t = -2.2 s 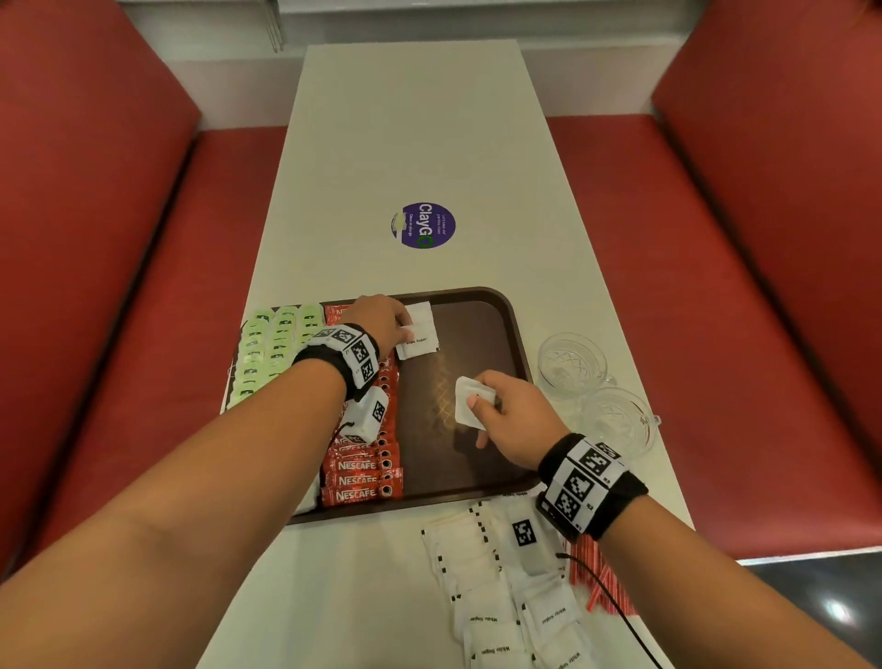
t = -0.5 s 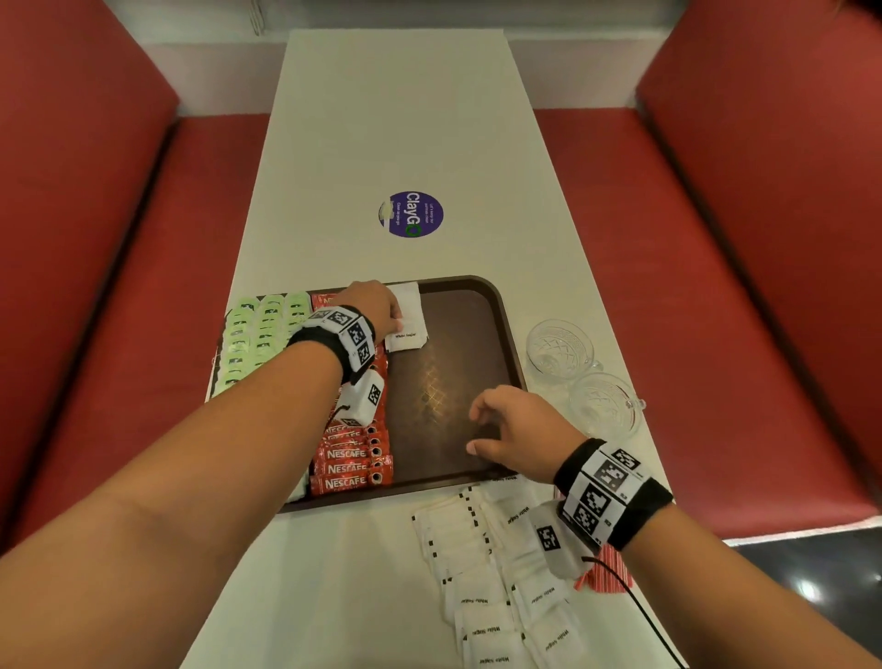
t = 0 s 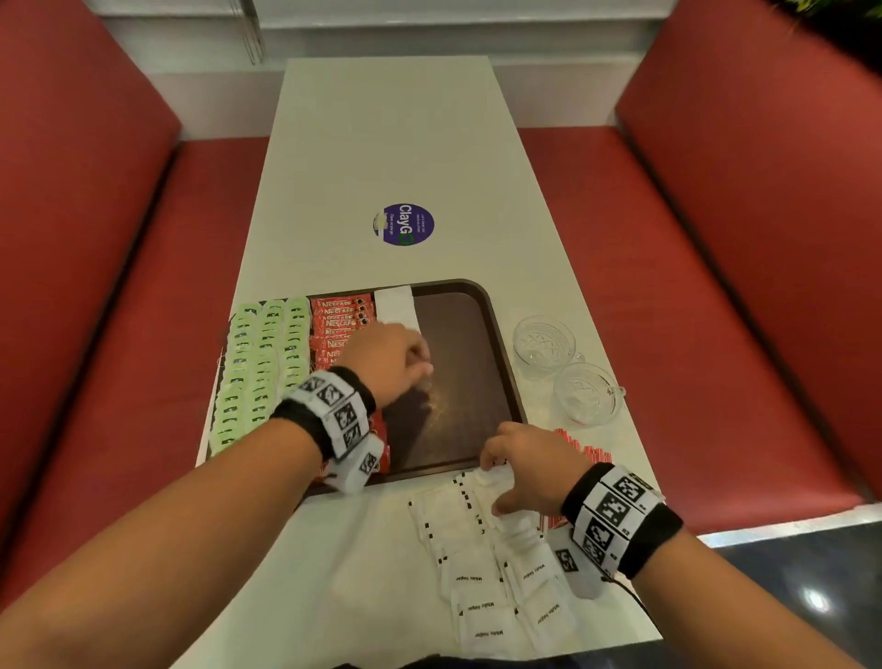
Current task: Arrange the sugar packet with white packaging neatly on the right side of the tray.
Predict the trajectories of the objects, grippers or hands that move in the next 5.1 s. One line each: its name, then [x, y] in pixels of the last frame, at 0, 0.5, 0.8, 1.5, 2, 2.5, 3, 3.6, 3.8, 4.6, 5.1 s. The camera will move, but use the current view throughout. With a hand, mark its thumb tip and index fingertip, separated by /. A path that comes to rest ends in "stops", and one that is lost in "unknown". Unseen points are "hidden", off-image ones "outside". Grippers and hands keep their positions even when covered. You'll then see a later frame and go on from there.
small stack of white sugar packets: hidden hidden hidden [477, 482] [422, 451] [429, 407] [443, 381] [450, 376] stops
white sugar packet: hidden hidden hidden hidden hidden hidden hidden hidden hidden [425, 331] [406, 349]
left hand: [432, 363]/[428, 361] [465, 535]/[455, 497] [459, 537]/[449, 509] [439, 534]/[442, 507] [415, 442]/[432, 414] [425, 406]/[421, 387] [391, 337]/[384, 338] [396, 343]/[382, 323] [399, 344]/[402, 329] [419, 317]/[421, 318] [402, 341]/[395, 338]
right hand: [488, 509]/[481, 468] [491, 522]/[468, 486] [484, 513]/[487, 499] [470, 450]/[481, 456] [424, 468]/[439, 435] [420, 413]/[416, 408] [435, 391]/[435, 387] [448, 384]/[448, 384] [443, 382]/[446, 381] [446, 372]/[443, 360] [446, 375]/[448, 370]

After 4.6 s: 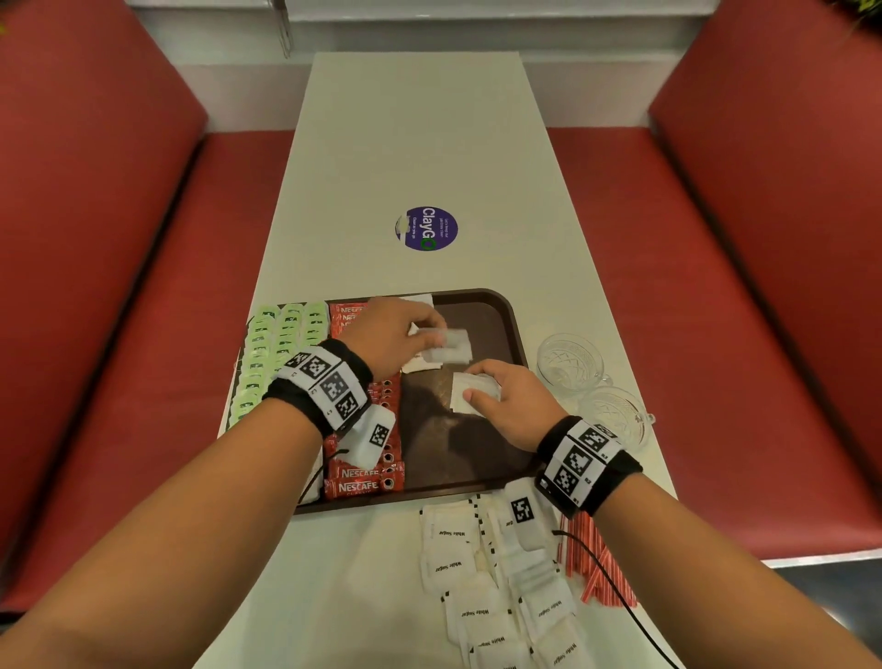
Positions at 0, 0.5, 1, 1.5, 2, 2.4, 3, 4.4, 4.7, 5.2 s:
small stack of white sugar packets: [474, 393] [471, 395] [465, 391] [492, 373] [484, 397] [473, 402] [436, 365] [425, 393] stops
white sugar packet: [446, 346] [424, 360] [425, 360] hidden hidden hidden hidden hidden hidden hidden
left hand: [440, 332]/[443, 333] [420, 352]/[414, 349] [430, 361]/[421, 353] [428, 350]/[429, 347] [414, 363]/[410, 349] [425, 372]/[425, 357] [424, 356]/[423, 355] [462, 537]/[462, 502] [460, 530]/[458, 518] [448, 479]/[459, 459]
right hand: [466, 390]/[463, 377] [466, 393]/[468, 388] [463, 384]/[463, 377] [476, 374]/[481, 363] [475, 382]/[478, 392] [469, 384]/[468, 386] [471, 385]/[475, 368] [513, 540]/[492, 492] [508, 530]/[496, 499] [501, 477]/[499, 466]

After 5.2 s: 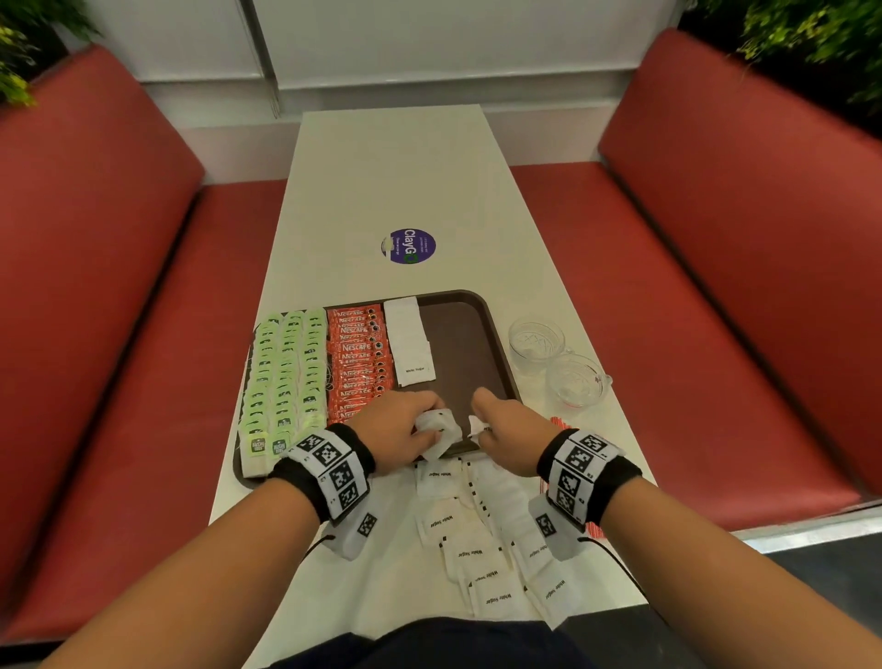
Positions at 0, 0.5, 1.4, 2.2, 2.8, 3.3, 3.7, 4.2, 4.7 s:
small stack of white sugar packets: [441, 432] [439, 389] [458, 379] [455, 375] [471, 370] [461, 370] [446, 357] [427, 352] [461, 357]
left hand: [438, 434]/[447, 419] [436, 389]/[437, 379] [408, 367]/[404, 350] [456, 363]/[453, 363] [418, 372]/[409, 368] [434, 371]/[431, 367] [435, 354]/[437, 354] [423, 351]/[426, 344] [410, 360]/[411, 356]
right hand: [484, 430]/[481, 419] [435, 396]/[448, 402] [455, 374]/[470, 383] [455, 376]/[467, 384] [466, 361]/[467, 362] [457, 369]/[462, 371] [424, 372]/[440, 368] [433, 357]/[444, 380] [452, 361]/[447, 351]

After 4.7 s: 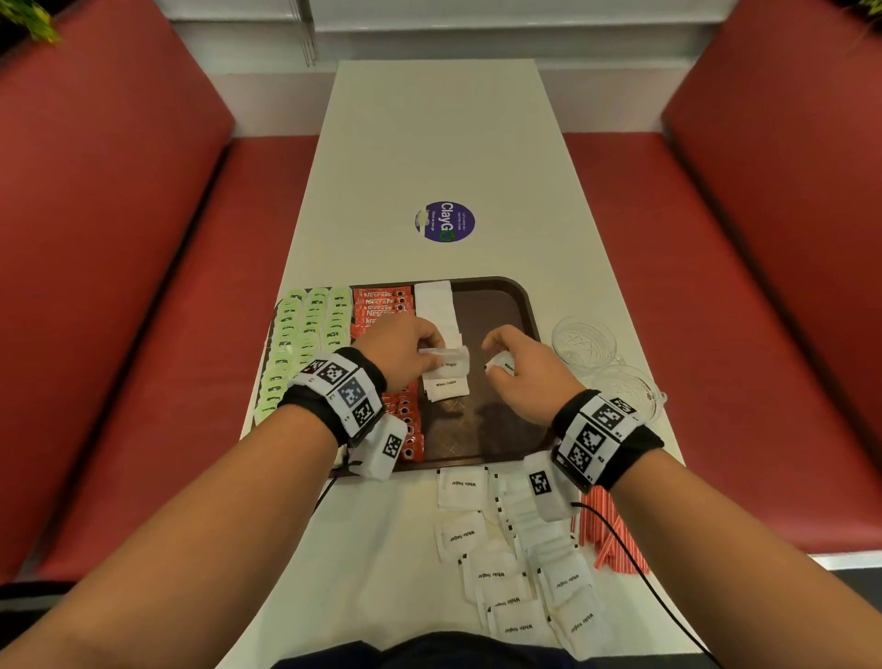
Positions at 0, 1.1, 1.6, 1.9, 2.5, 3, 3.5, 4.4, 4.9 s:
small stack of white sugar packets: [500, 363] [501, 388] [481, 360] [460, 375] [452, 403] [451, 406] [449, 408] hidden hidden
white sugar packet: [446, 363] [447, 395] [445, 398] [445, 398] hidden hidden hidden hidden hidden
small stack of white sugar packets: hidden hidden hidden hidden hidden hidden [571, 575] [521, 460] [489, 418]
left hand: [441, 358]/[442, 353] [475, 384]/[479, 373] [473, 364]/[486, 341] [450, 377]/[450, 369] [447, 399]/[442, 379] [531, 457]/[524, 449] [561, 587]/[549, 533] [520, 485]/[510, 461] [482, 414]/[482, 377]
right hand: [489, 365]/[483, 352] [503, 368]/[501, 350] [478, 384]/[491, 354] [486, 377]/[483, 372] [520, 474]/[520, 450] [556, 575]/[555, 521] [563, 617]/[565, 540] [523, 484]/[527, 463] [494, 414]/[514, 416]

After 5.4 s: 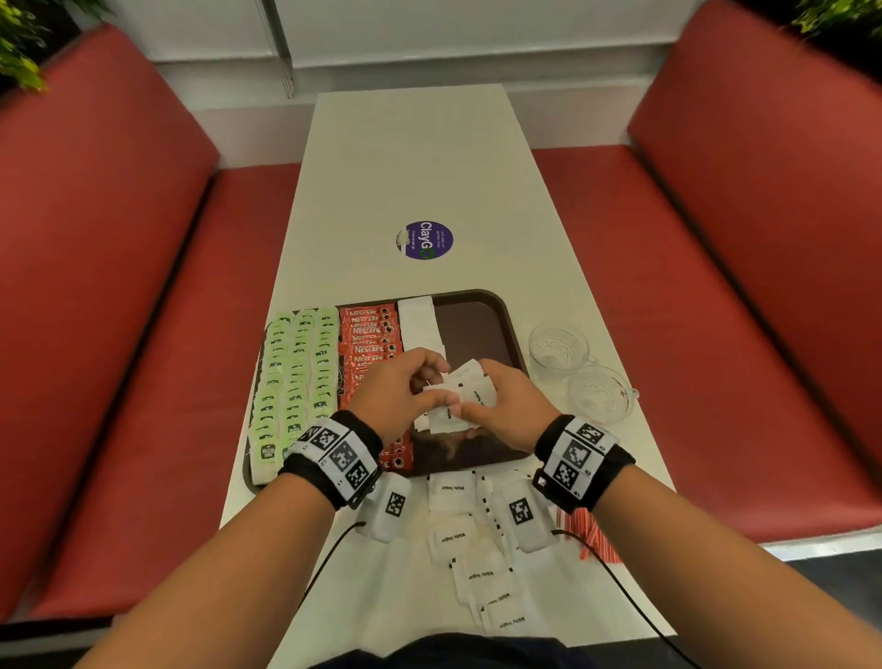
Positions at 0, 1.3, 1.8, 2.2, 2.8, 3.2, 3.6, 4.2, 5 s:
small stack of white sugar packets: [464, 390] [484, 389] [477, 378] [489, 375] [482, 387] [480, 389] [500, 394] [496, 401] [449, 425]
white sugar packet: hidden hidden hidden hidden hidden [462, 379] [443, 427] [447, 434] hidden
left hand: [455, 398]/[447, 373] [445, 425]/[437, 408] [458, 388]/[457, 384] [434, 411]/[434, 406] [444, 431]/[439, 413] [459, 383]/[459, 382] [435, 416]/[434, 408] [447, 443]/[449, 419] [441, 412]/[444, 410]
right hand: [452, 408]/[458, 383] [483, 384]/[484, 374] [474, 378]/[474, 367] [488, 375]/[486, 368] [483, 387]/[488, 380] [474, 386]/[480, 381] [489, 377]/[494, 383] [488, 376]/[494, 389] [478, 402]/[472, 404]

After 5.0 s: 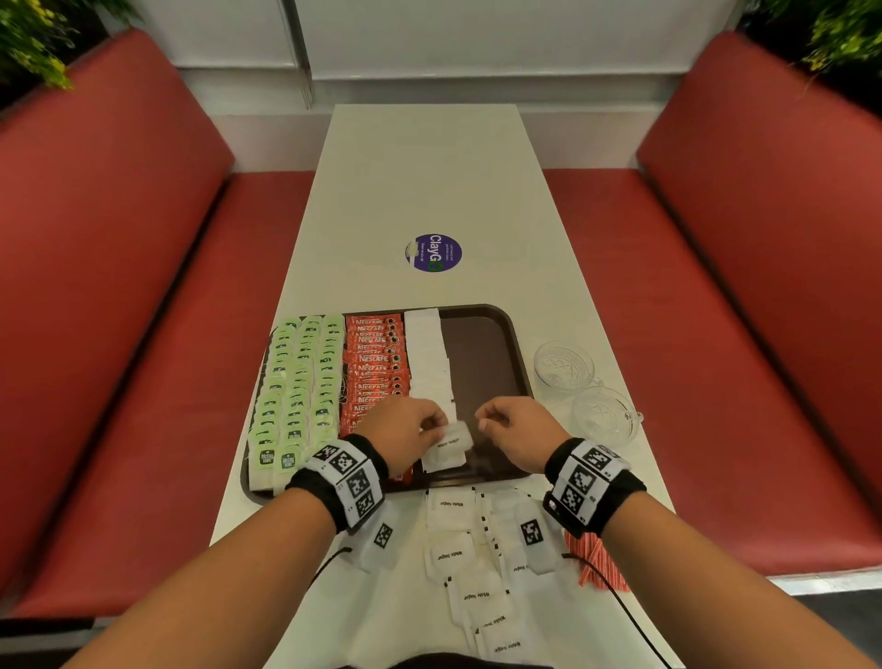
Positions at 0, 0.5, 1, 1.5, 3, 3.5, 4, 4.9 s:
small stack of white sugar packets: [451, 440] [446, 458] stops
small stack of white sugar packets: hidden hidden hidden hidden [465, 445] [484, 391] [490, 373] [484, 362]
white sugar packet: hidden hidden hidden hidden hidden [466, 384] [452, 316] [461, 325]
left hand: [443, 427]/[446, 425] [443, 462]/[436, 439] [453, 453]/[446, 438] [452, 518]/[465, 482] [463, 443]/[469, 425] [460, 374]/[460, 371] [437, 311]/[439, 299] [465, 323]/[460, 319]
right hand: [481, 418]/[475, 420] [461, 452]/[462, 451] [471, 446]/[467, 422] [499, 554]/[500, 499] [499, 449]/[481, 429] [486, 388]/[494, 396] [491, 365]/[501, 375] [485, 352]/[493, 363]

